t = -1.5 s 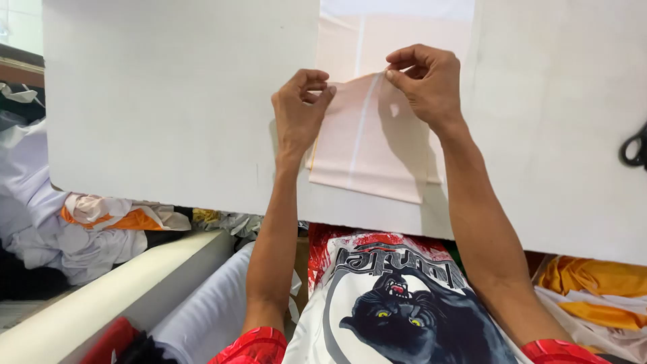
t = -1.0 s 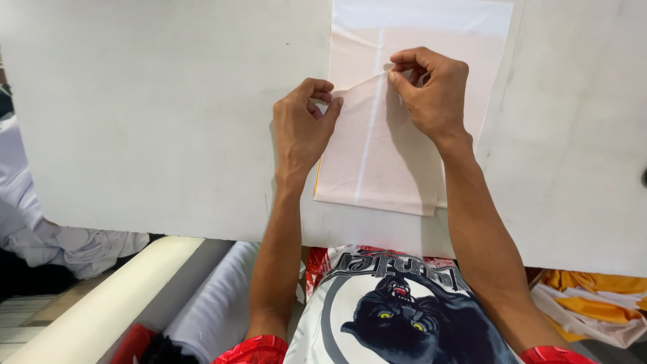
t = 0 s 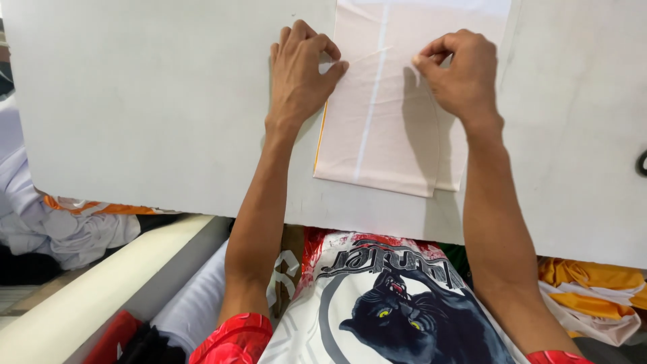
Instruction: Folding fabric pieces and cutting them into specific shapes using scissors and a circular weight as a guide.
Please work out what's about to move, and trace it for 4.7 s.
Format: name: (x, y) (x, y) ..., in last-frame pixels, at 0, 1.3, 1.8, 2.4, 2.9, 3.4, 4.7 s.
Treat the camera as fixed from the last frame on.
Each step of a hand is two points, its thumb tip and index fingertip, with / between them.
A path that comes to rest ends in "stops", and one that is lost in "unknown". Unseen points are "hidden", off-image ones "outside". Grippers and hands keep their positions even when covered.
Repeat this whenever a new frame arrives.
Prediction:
curved pale pink fabric piece: (378, 126) (375, 116) (378, 118) (378, 122) (376, 117) (375, 116) (381, 108)
left hand: (344, 65)/(335, 62) (341, 65)/(332, 64) (339, 67)/(334, 65) (339, 66)/(334, 66) (340, 62)/(335, 62) (339, 63)/(332, 60) (308, 123)/(301, 128)
right hand: (417, 61)/(422, 61) (450, 86)/(455, 87) (428, 129)/(437, 130) (403, 68)/(412, 73) (403, 61)/(409, 54) (401, 59)/(406, 44) (465, 145)/(470, 148)

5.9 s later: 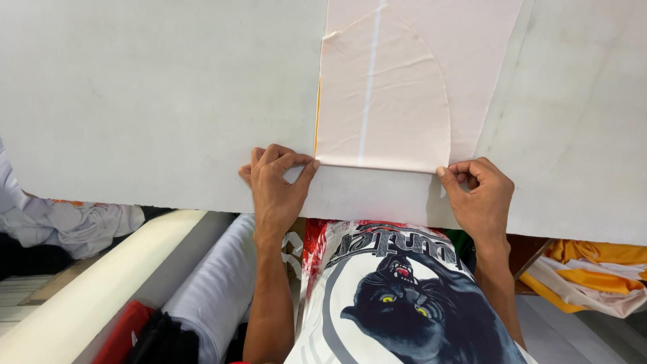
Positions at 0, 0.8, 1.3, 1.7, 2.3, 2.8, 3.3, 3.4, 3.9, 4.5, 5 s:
rectangular pink fabric with white band: (430, 45) (417, 51) stops
left hand: (317, 162)/(313, 164) (335, 44)/(325, 53) (332, 38)/(325, 46) (334, 36)/(328, 44) (332, 34)/(327, 41) (333, 37)/(318, 42) (355, 74)/(348, 55) (407, 101)/(402, 82) (405, 146)/(404, 139) (506, 256)/(502, 245) (539, 272)/(538, 263)
right hand: (441, 168)/(448, 176) (395, 21)/(413, 20) (398, 25)/(410, 25) (390, 21)/(406, 25) (394, 24)/(403, 22) (393, 63)/(394, 48) (465, 100)/(477, 86) (494, 122)/(503, 113) (587, 194)/(595, 202) (638, 147)/(636, 163) outside

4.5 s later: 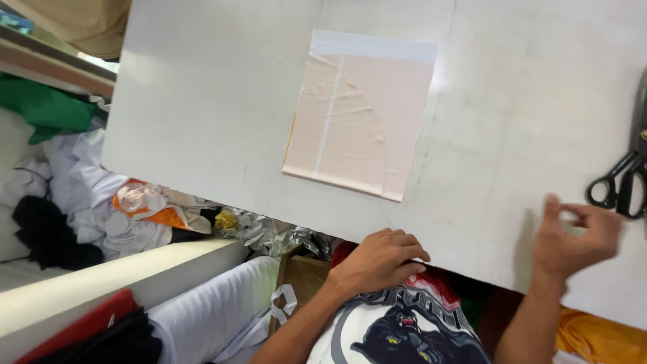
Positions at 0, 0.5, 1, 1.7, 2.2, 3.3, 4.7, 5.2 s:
large black tailor scissors with brass pivot: (635, 154) outside (601, 164) (552, 201) (556, 187) (543, 190) stops
left hand: (423, 265)/(427, 261) (451, 285)/(457, 282) (369, 162)/(365, 142) (427, 255)/(430, 251) (476, 262)/(482, 266) (443, 263)/(446, 259) (459, 239)/(451, 246) (452, 255)/(440, 251)
right hand: (552, 190)/(564, 211) (603, 190)/(636, 163) (564, 196)/(614, 167) (511, 231)/(540, 208) (526, 225)/(544, 198) outside outside outside

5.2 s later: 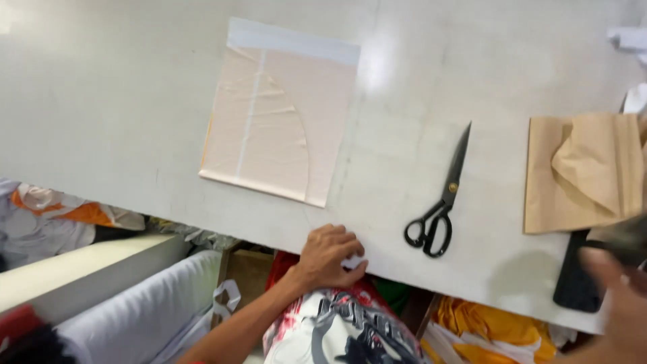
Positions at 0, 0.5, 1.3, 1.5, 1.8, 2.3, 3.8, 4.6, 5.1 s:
large black tailor scissors with brass pivot: (449, 195) (449, 195) (449, 195) (451, 197) (452, 198) (380, 270) (297, 256) (301, 241) (305, 234)
black ball bearing weight: (625, 241) (255, 141) (249, 136) stops
left hand: (367, 264)/(356, 260) (240, 233)/(236, 237) (172, 179)/(172, 185) (191, 183)/(188, 188) (282, 252)/(280, 249) (266, 215)/(262, 208) (285, 206)/(292, 194) stops
right hand: (544, 245)/(638, 214) (240, 171)/(237, 114) (305, 176)/(324, 154) (415, 225)/(430, 218) (420, 233)/(433, 223) (367, 305)/(388, 279) (275, 293)/(303, 269) (276, 280)/(303, 255) (281, 273)/(308, 247)

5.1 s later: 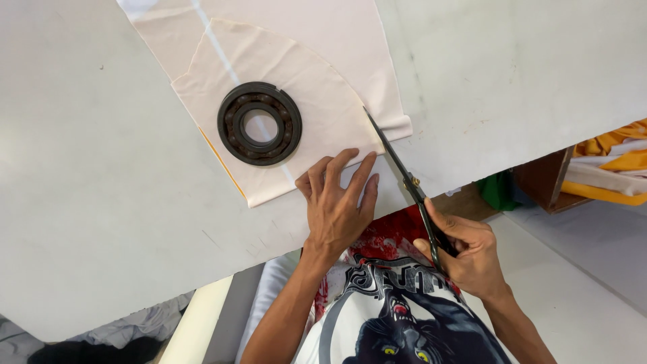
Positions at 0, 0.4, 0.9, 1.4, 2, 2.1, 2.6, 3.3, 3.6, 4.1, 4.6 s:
large black tailor scissors with brass pivot: (413, 189) (411, 182) (413, 173) (416, 163) (415, 150) (413, 144) (406, 135) (399, 120) (400, 117) (397, 106) (392, 96)
left hand: (373, 174)/(373, 157) (371, 173)/(374, 156) (371, 173)/(374, 155) (371, 173)/(373, 154) (370, 172)/(374, 152) (369, 172)/(374, 152) (368, 174)/(370, 154) (367, 175)/(368, 154) (365, 176)/(368, 155) (361, 174)/(363, 157) (357, 173)/(360, 159)
right hand: (416, 245)/(427, 200) (417, 238)/(424, 197) (419, 231)/(425, 188) (425, 218)/(427, 177) (431, 205)/(428, 162) (429, 200)/(426, 157) (430, 196)/(424, 151) (430, 177)/(419, 135) (431, 174)/(420, 129) (437, 160)/(422, 119) (436, 148)/(417, 107)

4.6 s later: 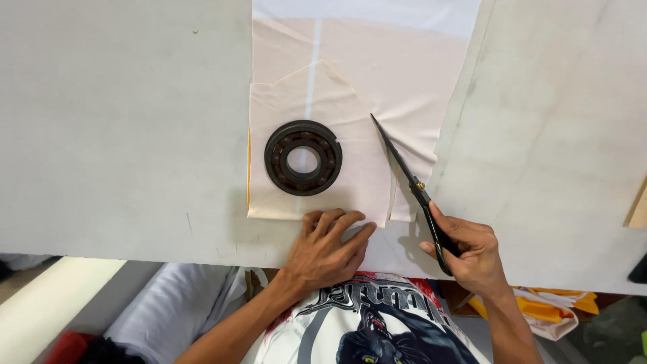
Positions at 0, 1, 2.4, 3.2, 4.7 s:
large black tailor scissors with brass pivot: (419, 192) (418, 176) (422, 156) (417, 146) (408, 127)
left hand: (363, 237)/(372, 227) (359, 239)/(368, 225) (349, 236)/(363, 224) (345, 234)/(357, 224) (342, 234)/(356, 225)
right hand: (425, 244)/(429, 209) (425, 231)/(432, 188) (440, 212)/(438, 165) (442, 199)/(435, 153) (431, 182)/(424, 133)

